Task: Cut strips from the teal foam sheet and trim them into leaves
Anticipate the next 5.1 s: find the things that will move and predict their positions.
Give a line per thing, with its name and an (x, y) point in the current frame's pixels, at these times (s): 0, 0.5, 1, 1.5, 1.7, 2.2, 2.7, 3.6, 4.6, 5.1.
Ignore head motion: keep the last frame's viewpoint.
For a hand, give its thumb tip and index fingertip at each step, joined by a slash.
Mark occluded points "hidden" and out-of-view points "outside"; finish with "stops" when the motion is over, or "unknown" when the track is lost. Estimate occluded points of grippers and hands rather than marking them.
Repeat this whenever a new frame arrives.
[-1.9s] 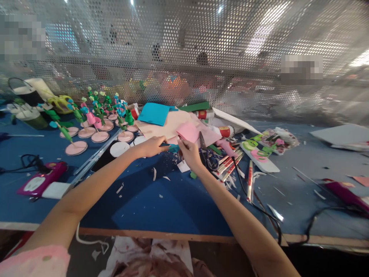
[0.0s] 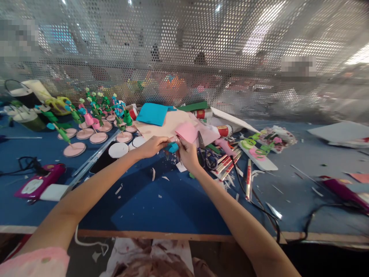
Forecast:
teal foam strip: (174, 148) (171, 152) (170, 152) (170, 152) (170, 150) (170, 147) (170, 142) (186, 139) (188, 149) (191, 150)
left hand: (172, 145)/(171, 149) (168, 157)/(166, 155) (169, 157)/(175, 151) (171, 157)/(172, 153) (170, 157)/(170, 151) (171, 152)/(166, 154) (163, 130)/(159, 121) (176, 143)/(175, 141) (177, 143)/(168, 152) (182, 147)/(173, 153)
right hand: (176, 139)/(178, 151) (172, 141)/(179, 154) (171, 143)/(179, 154) (169, 146)/(176, 155) (171, 143)/(179, 154) (173, 141)/(177, 153) (173, 140)/(177, 151) (179, 137)/(181, 150) (174, 141)/(176, 155) (181, 137)/(181, 151)

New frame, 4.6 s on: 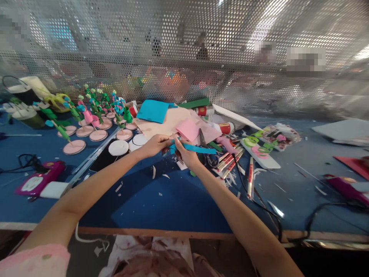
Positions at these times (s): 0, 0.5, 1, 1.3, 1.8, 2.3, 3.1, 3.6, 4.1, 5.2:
teal foam strip: (189, 147) (192, 148) (188, 146) (188, 147) (189, 148) (180, 150) (172, 138) (172, 139) (171, 136) (184, 164)
left hand: (177, 141)/(168, 150) (182, 145)/(174, 151) (173, 137)/(167, 144) (173, 139)/(167, 146) (173, 139)/(167, 143) (174, 141)/(163, 145) (171, 139)/(168, 137) (174, 139)/(175, 130) (170, 135)/(170, 134) (172, 139)/(167, 141)
right hand: (175, 139)/(177, 152) (182, 135)/(182, 149) (180, 135)/(176, 143) (177, 137)/(174, 141) (175, 139)/(175, 145) (175, 139)/(179, 145) (171, 144)/(170, 143) (169, 145)/(167, 142) (170, 142)/(168, 150) (165, 149)/(165, 149)

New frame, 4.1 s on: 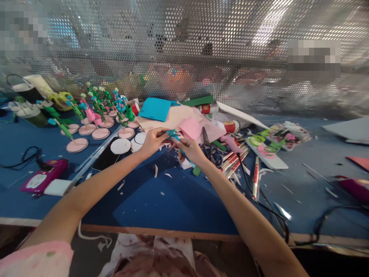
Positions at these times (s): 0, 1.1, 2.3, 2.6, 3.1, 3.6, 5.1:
teal foam strip: (174, 135) (187, 163) (190, 163) (193, 165) (192, 164) (192, 165) (187, 163)
left hand: (173, 134)/(173, 132) (175, 137)/(170, 140) (174, 135)/(169, 140) (178, 148)/(180, 143) (177, 145)/(178, 139) (175, 146)/(177, 142) (175, 136)/(165, 147)
right hand: (173, 141)/(171, 149) (167, 148)/(168, 148) (172, 144)/(170, 148) (170, 148)/(167, 151) (171, 150)/(174, 150) (171, 151)/(170, 152) (172, 147)/(176, 145)

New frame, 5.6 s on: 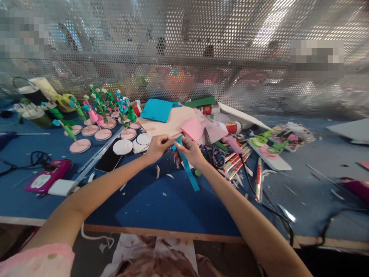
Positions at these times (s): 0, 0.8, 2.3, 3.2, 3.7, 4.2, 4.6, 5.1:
teal foam strip: (185, 162) (191, 170) (197, 173) (176, 146) (186, 160) (190, 164) (191, 162) (193, 165)
left hand: (178, 138)/(167, 148) (175, 138)/(170, 147) (180, 143)/(181, 139) (172, 139)/(170, 138) (176, 145)/(173, 141) (179, 150)/(177, 141) stops
right hand: (174, 142)/(174, 145) (173, 141)/(180, 143) (171, 145)/(177, 147) (176, 142)/(179, 149) (180, 137)/(181, 149) (176, 141)/(183, 147) (177, 143)/(180, 147) (176, 142)/(178, 147)

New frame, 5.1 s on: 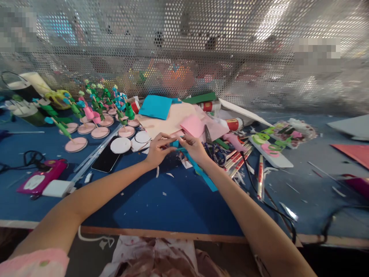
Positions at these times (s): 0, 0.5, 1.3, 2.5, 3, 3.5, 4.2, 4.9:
teal foam strip: (194, 164) (193, 164) (194, 169) (196, 169) (198, 171) (199, 172) (198, 170) (195, 166)
left hand: (178, 148)/(177, 139) (176, 142)/(171, 149) (171, 138)/(166, 148) (170, 137)/(165, 149) (170, 138)/(165, 149) (169, 140)/(170, 146) (175, 140)/(172, 143) (173, 139)/(168, 145)
right hand: (176, 140)/(178, 145) (174, 140)/(178, 147) (170, 145)/(177, 146) (169, 150)/(177, 149) (168, 150)/(173, 150) (170, 147)/(177, 151) (170, 149)/(179, 151) (169, 152)/(173, 153)

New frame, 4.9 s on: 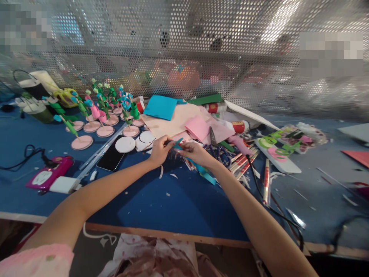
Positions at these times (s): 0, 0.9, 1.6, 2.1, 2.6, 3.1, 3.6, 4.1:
left hand: (178, 140)/(173, 146) (180, 141)/(176, 142) (181, 140)/(178, 139) (180, 141)/(180, 141) (182, 142)/(179, 141) (182, 146)/(180, 141) (183, 145)/(179, 140) (175, 127)/(179, 137)

